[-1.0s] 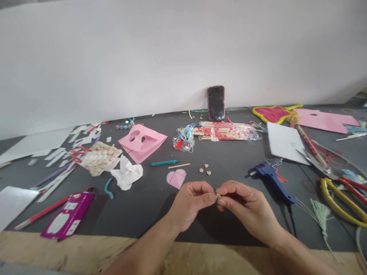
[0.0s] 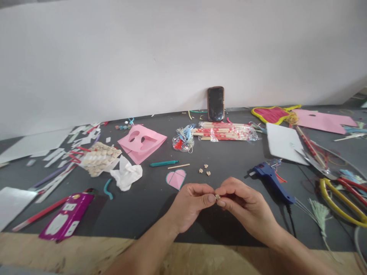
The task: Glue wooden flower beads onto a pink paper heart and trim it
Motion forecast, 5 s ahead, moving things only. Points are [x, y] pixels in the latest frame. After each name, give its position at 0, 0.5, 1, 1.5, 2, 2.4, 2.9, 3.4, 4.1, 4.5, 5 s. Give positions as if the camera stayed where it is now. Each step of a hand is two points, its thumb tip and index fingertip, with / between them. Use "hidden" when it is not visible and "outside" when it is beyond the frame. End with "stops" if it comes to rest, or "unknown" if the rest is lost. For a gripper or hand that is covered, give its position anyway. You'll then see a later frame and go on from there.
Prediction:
wooden flower bead: [217, 196] [217, 198] [217, 198] [220, 195] [216, 195] [218, 196] [217, 196] [208, 186] [216, 194] stops
left hand: [218, 196]/[220, 198] [219, 196]/[221, 201] [218, 196]/[219, 201] [217, 196]/[221, 199] [217, 194]/[217, 197] [217, 194]/[218, 200] [219, 196]/[217, 197] [210, 186]/[210, 190] [217, 196]/[215, 196] [219, 201]/[216, 197] [219, 199]/[219, 197]
right hand: [218, 198]/[216, 197] [218, 198]/[215, 198] [218, 199]/[216, 198] [220, 197]/[218, 196] [224, 194]/[216, 187] [221, 193]/[218, 197] [229, 184]/[228, 193] [264, 171]/[266, 188] [221, 196]/[215, 195] stops

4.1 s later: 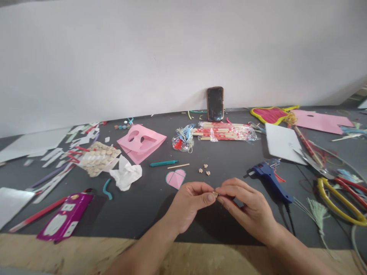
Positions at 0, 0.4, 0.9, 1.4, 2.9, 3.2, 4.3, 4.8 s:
left hand: [217, 195]/[215, 196] [219, 200]/[216, 197] [219, 198]/[219, 197] [219, 199]/[220, 197] [221, 201]/[221, 199] [215, 193]/[217, 195] [205, 177]/[210, 172] [207, 178]/[213, 164]
right hand: [221, 196]/[216, 194] [221, 197]/[215, 196] [223, 196]/[217, 195] [224, 198]/[216, 194] [226, 196]/[219, 196] [225, 193]/[219, 194] [262, 168]/[252, 163] [225, 207]/[213, 192]

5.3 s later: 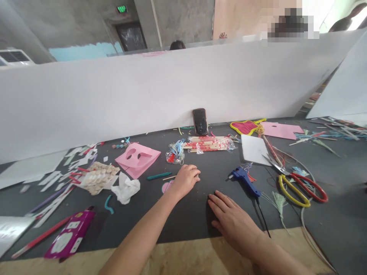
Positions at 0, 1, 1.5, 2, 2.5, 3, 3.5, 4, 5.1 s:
pink paper heart: [167, 187] [167, 187] [167, 187] [167, 187] [167, 187] [167, 187] [173, 187] [193, 190] [193, 193]
left hand: [199, 177]/[202, 174] [174, 207]/[181, 198] [212, 215]/[209, 193] [242, 243]/[232, 198] [202, 235]/[206, 234] [148, 228]/[162, 215] [174, 213]/[174, 193] [194, 217]/[194, 197] [181, 218]/[185, 209]
right hand: [215, 218]/[207, 203] [216, 228]/[204, 214] [232, 251]/[215, 230] [264, 208]/[260, 222] [211, 239]/[200, 232] [253, 194]/[250, 189] [234, 193]/[228, 190] [243, 185]/[244, 175] [319, 215]/[309, 209]

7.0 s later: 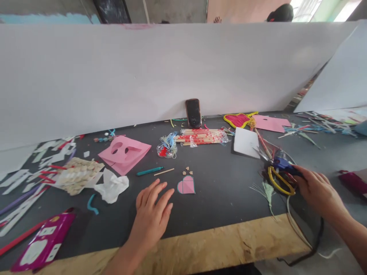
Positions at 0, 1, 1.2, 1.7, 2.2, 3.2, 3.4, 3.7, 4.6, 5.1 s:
blue hot glue gun: [285, 167] [263, 178] stops
short wooden stick: [164, 172] [164, 179] [162, 182] [165, 179] [160, 181] stops
left hand: [167, 200]/[174, 190] [155, 181]/[156, 182] [155, 183]/[155, 184] [163, 181]/[166, 173] [181, 175]/[186, 173] [136, 165]/[138, 163] [132, 168]/[135, 165] [175, 183]/[178, 180] [197, 198]/[198, 190] [198, 201]/[202, 195]
right hand: [295, 177]/[288, 166] [299, 175]/[293, 174] [291, 181]/[283, 179] [279, 158]/[279, 161] [184, 175]/[183, 176] [252, 172]/[247, 171] [279, 174]/[270, 170] [258, 175]/[247, 167] [203, 195]/[201, 198] [203, 193]/[201, 207]

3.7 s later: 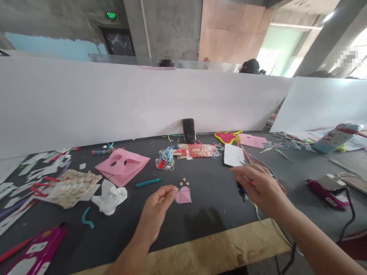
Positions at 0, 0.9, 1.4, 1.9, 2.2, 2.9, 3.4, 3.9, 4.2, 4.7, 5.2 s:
wooden flower bead: hidden [198, 201] [197, 203] [190, 203] [190, 193] hidden hidden [185, 190] stops
left hand: [176, 189]/[177, 187] [195, 201]/[195, 195] [196, 204]/[199, 199] [186, 204]/[191, 200] [184, 201]/[187, 191] [189, 217]/[190, 203] [190, 216]/[189, 205] [187, 207]/[187, 198] stops
right hand: [240, 179]/[232, 173] [200, 197]/[197, 201] [200, 196]/[197, 210] [191, 202]/[191, 207] [192, 192]/[192, 195] [186, 189]/[185, 190] [188, 187]/[185, 190] [188, 181]/[186, 179] [188, 182]/[186, 182] [188, 188]/[186, 188] [189, 188]/[187, 188]

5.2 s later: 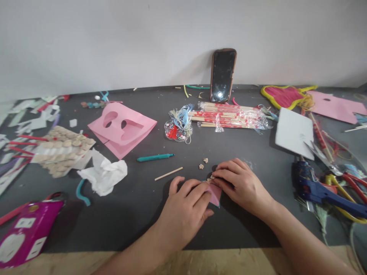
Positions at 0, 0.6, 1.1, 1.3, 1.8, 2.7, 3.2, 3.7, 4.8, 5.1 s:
wooden flower bead: [206, 160] [206, 160] [206, 160] [206, 160] [206, 160] [206, 160] [211, 158] [218, 179] stops
left hand: [213, 209]/[212, 195] [213, 208]/[213, 195] [213, 208]/[212, 195] [213, 208]/[212, 195] [214, 208]/[212, 196] [190, 187]/[198, 183] [205, 209]/[206, 193] [209, 232]/[214, 202] [210, 231]/[214, 198] [210, 215]/[209, 193]
right hand: [216, 178]/[212, 176] [216, 178]/[210, 174] [216, 177]/[215, 179] [217, 179]/[215, 180] [216, 178]/[213, 178] [223, 167]/[214, 163] [215, 162]/[211, 159] [220, 180]/[217, 178] [220, 181]/[217, 177] [227, 178]/[221, 174]

